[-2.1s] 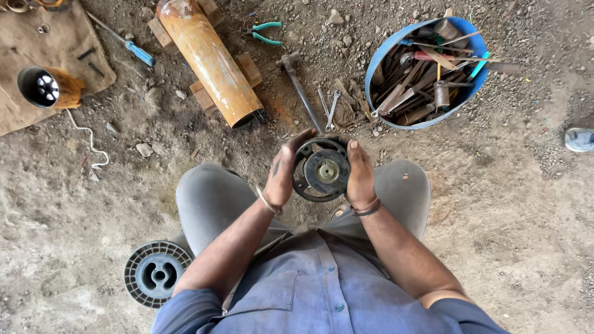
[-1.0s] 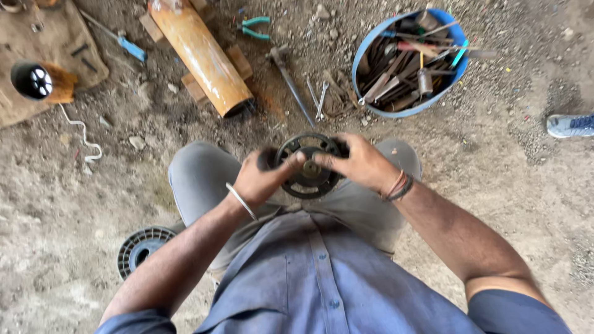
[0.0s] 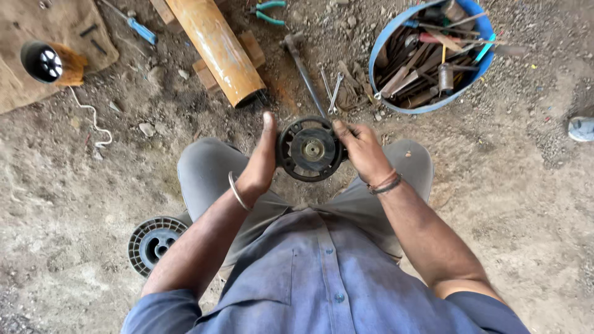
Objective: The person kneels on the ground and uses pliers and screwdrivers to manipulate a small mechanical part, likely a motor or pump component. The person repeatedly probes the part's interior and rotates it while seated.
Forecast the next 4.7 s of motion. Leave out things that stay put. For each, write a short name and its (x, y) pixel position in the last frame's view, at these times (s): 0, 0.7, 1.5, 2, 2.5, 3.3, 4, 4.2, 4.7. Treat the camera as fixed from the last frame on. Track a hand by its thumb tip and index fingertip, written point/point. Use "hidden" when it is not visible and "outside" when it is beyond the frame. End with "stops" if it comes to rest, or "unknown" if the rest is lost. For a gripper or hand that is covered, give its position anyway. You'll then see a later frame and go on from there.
dark metal rotor shaft with round end housing: (311, 149) (311, 152) (313, 130) (305, 133) (325, 139) (339, 131) (310, 147) (318, 135) (342, 135)
yellow-handled pliers: (444, 56) (444, 56) (444, 56) (444, 56) (444, 56) (459, 33) (409, 174) (402, 168) (449, 134)
left hand: (265, 117)/(304, 137) (262, 108)/(308, 119) (334, 134)/(322, 110) (300, 147)/(296, 131) (327, 161)/(328, 151) (346, 143)/(350, 119) (329, 167)/(319, 123) (331, 151)/(323, 107) (361, 160)/(343, 108)
right hand: (337, 124)/(331, 142) (341, 132)/(336, 137) (362, 120)/(353, 121) (463, 81)/(461, 83) (463, 68)/(466, 72) (464, 50)/(457, 55) (439, 132)/(418, 137) (413, 135)/(391, 134) (390, 77)/(338, 64)

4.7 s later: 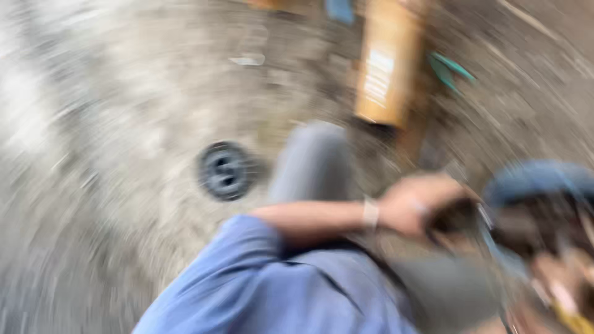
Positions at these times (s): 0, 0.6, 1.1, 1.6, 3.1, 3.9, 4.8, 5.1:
dark metal rotor shaft with round end housing: (453, 219) (472, 242) (458, 212) (456, 214) (459, 218) stops
yellow-handled pliers: (562, 304) (572, 285) (581, 268) (536, 244) (527, 255) (537, 246) (540, 251) (536, 255)
left hand: (450, 251)/(474, 201) (460, 264)/(494, 226) (466, 242)/(482, 195) (463, 244)/(476, 194) (467, 249)/(481, 201) stops
right hand: (567, 223)/(526, 174) (535, 184)/(508, 124) outside (584, 268)/(576, 216) (569, 296)/outside outside outside/(571, 220) outside/(576, 235)

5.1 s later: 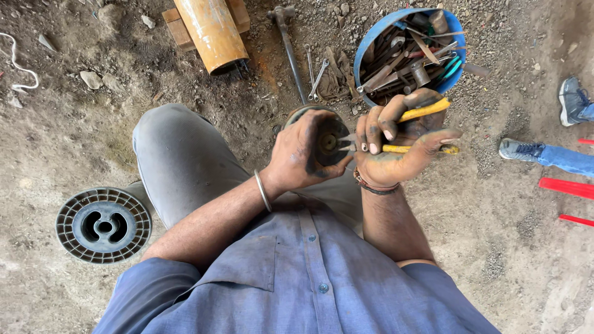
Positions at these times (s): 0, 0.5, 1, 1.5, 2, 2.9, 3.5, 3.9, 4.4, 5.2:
dark metal rotor shaft with round end housing: (326, 140) (328, 144) (331, 150) (331, 149) (333, 150) (328, 138) (322, 138) (322, 131) (299, 132) (265, 152)
yellow-handled pliers: (394, 135) (392, 115) (375, 109) (385, 127) (397, 139) (389, 145) (426, 131) (443, 122) (410, 100) (410, 100)
left hand: (348, 162)/(333, 115) (348, 169)/(336, 122) (350, 175)/(343, 126) (357, 169)/(337, 125) (357, 166)/(337, 123) (353, 156)/(328, 112) (342, 154)/(327, 108) (330, 144)/(324, 112) (291, 144)/(286, 129) (249, 165)/(252, 164)
right hand: (456, 139)/(407, 103) (439, 81)/(395, 73) (394, 56)/(365, 77) (431, 84)/(401, 80) (378, 135)/(376, 125) (369, 146)/(369, 137) (396, 137)/(409, 121) (436, 105)/(437, 113) (420, 69)/(420, 71) (417, 63)/(420, 51)

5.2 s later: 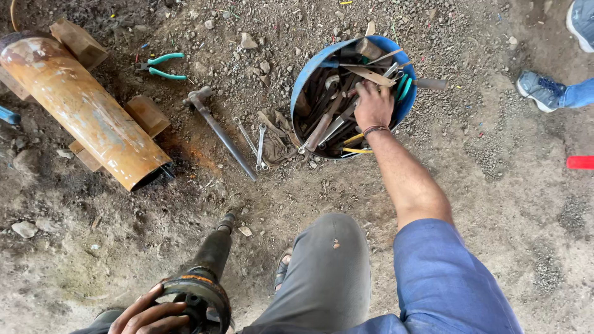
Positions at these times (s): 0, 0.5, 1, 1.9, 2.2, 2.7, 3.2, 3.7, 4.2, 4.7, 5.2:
dark metal rotor shaft with round end housing: (200, 288) (204, 305) (223, 310) (218, 323) (219, 317) (218, 324) outside (228, 314) (229, 295) (219, 286) (235, 289)
red-handled screwdriver: (350, 96) (340, 101) (360, 266) outside outside outside outside outside outside outside (333, 255)
rusty metal block: (302, 105) (302, 105) (302, 105) (302, 105) (302, 105) (302, 105) (302, 105) (302, 105) (302, 105) (320, 104) (417, 193)
left hand: (179, 319)/(185, 312) (221, 323)/(205, 308) (253, 304)/(209, 275) (249, 319)/(214, 284) (247, 316)/(215, 283) (244, 316)/(217, 290) outside/(252, 326) (245, 333)/(248, 319) (250, 326)/(255, 306) (250, 310)/(241, 290) (234, 271)/(237, 262)
right hand: (362, 100)/(361, 86) (324, 102)/(326, 90) (431, 311)/(444, 271) outside outside outside outside (406, 238)/(392, 224) (302, 105)/(310, 81) (309, 97)/(315, 90) (445, 198)/(405, 175)

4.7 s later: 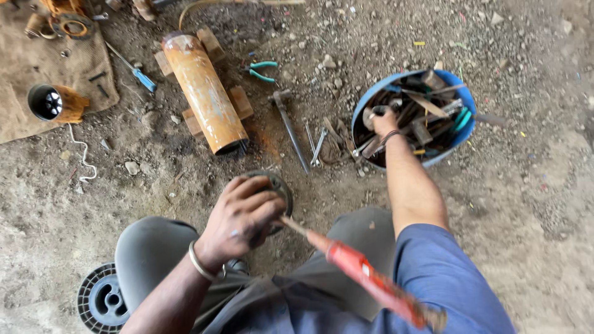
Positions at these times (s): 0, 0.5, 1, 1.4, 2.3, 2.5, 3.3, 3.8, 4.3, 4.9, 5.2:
dark metal rotor shaft with round end housing: (267, 199) (276, 214) (271, 214) (270, 213) (275, 211) (276, 221) (291, 227) (268, 224) (269, 222) (272, 224) (276, 212)
red-handled screwdriver: (353, 264) (358, 206) (350, 195) (348, 196) (360, 197) (372, 220) (413, 242) (390, 249) (385, 269) (412, 262) (403, 260)
rusty metal block: (370, 118) (445, 182) outside outside outside (525, 235) (541, 239) (522, 267) (523, 312) (544, 305) (540, 309)
left hand: (285, 227)/(282, 207) (279, 199)/(283, 191) (277, 193)/(277, 188) (276, 196)/(277, 190) (278, 197)/(282, 187) (288, 208)/(288, 199) (302, 243)/(286, 206) (278, 261)/(275, 199) (290, 235)/(271, 201) (288, 246)/(285, 203) (294, 230)/(285, 189)
right hand: (362, 111)/(368, 107) (472, 193)/(436, 169) outside/(571, 308) outside outside/(569, 267) (552, 304)/(504, 219) outside/(534, 219) (560, 325)/(514, 262) outside/(491, 310) outside/(524, 322) outside/(509, 320)

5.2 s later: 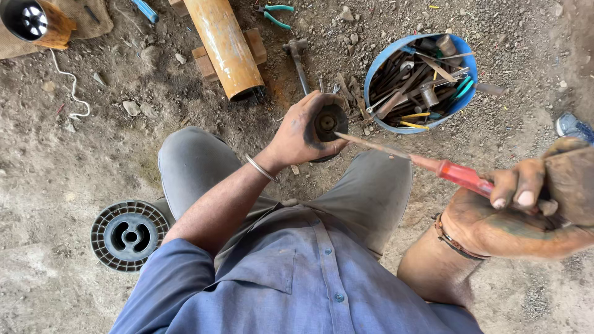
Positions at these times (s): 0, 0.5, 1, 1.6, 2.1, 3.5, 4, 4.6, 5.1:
dark metal rotor shaft with round end housing: (327, 125) (327, 128) (326, 126) (326, 125) (327, 124) (323, 138) (325, 128) (320, 128) (322, 123)
red-handled screwdriver: (444, 169) (435, 169) (425, 181) (416, 188) (412, 189) (393, 179) (395, 163) (402, 174) (395, 183)
rusty metal block: (571, 186) (571, 198) (566, 216) (562, 238) (560, 218) (504, 255) (509, 157) (425, 114) (425, 114)
left hand: (343, 144)/(339, 103) (350, 142)/(339, 106) (343, 139)/(336, 101) (345, 135)/(337, 101) (345, 136)/(338, 102) (339, 130)/(348, 118) (339, 121)/(346, 111) (347, 138)/(344, 111) (342, 140)/(330, 100)
right hand: outside/(538, 204) outside/(561, 180) outside/(553, 183) (560, 300)/(556, 212) (576, 284)/(555, 200) outside (496, 172)/(517, 155) (404, 215)/(407, 193) (433, 230)/(411, 225)

